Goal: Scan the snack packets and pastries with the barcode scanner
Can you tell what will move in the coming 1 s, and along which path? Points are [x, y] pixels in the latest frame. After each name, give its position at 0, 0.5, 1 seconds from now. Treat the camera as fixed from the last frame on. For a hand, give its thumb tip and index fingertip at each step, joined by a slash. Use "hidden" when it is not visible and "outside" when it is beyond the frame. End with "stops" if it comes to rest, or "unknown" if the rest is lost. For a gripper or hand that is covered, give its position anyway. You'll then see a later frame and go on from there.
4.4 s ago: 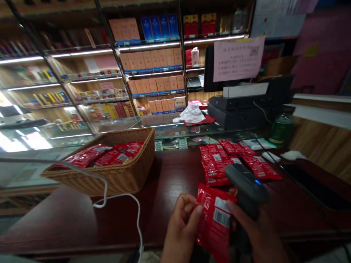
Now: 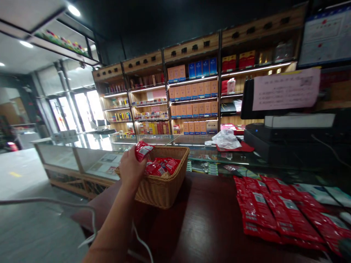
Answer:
red snack packet: [143, 151] [261, 253] outside
left hand: [148, 156]/[138, 146] outside/[242, 222] [251, 258]/[252, 255]

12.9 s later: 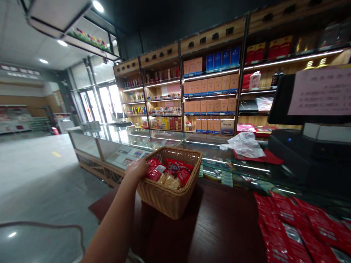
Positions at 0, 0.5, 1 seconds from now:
red snack packet: [154, 169] [158, 153] [259, 262]
left hand: [151, 164]/[148, 167] [151, 151]/[150, 152] [235, 235]/[237, 246]

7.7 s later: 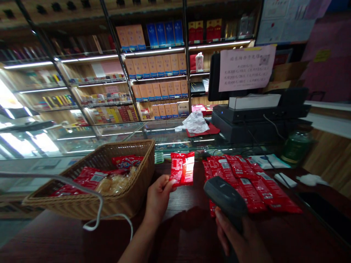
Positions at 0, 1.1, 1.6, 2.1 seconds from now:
black handheld barcode scanner: [226, 199] hidden hidden [208, 190]
red snack packet: [182, 169] [189, 177] stops
red snack packet: [127, 161] [127, 161] [130, 163] [154, 165]
left hand: [176, 180]/[175, 186] [144, 149]/[145, 150] [136, 152]/[134, 148] [139, 172]/[149, 160]

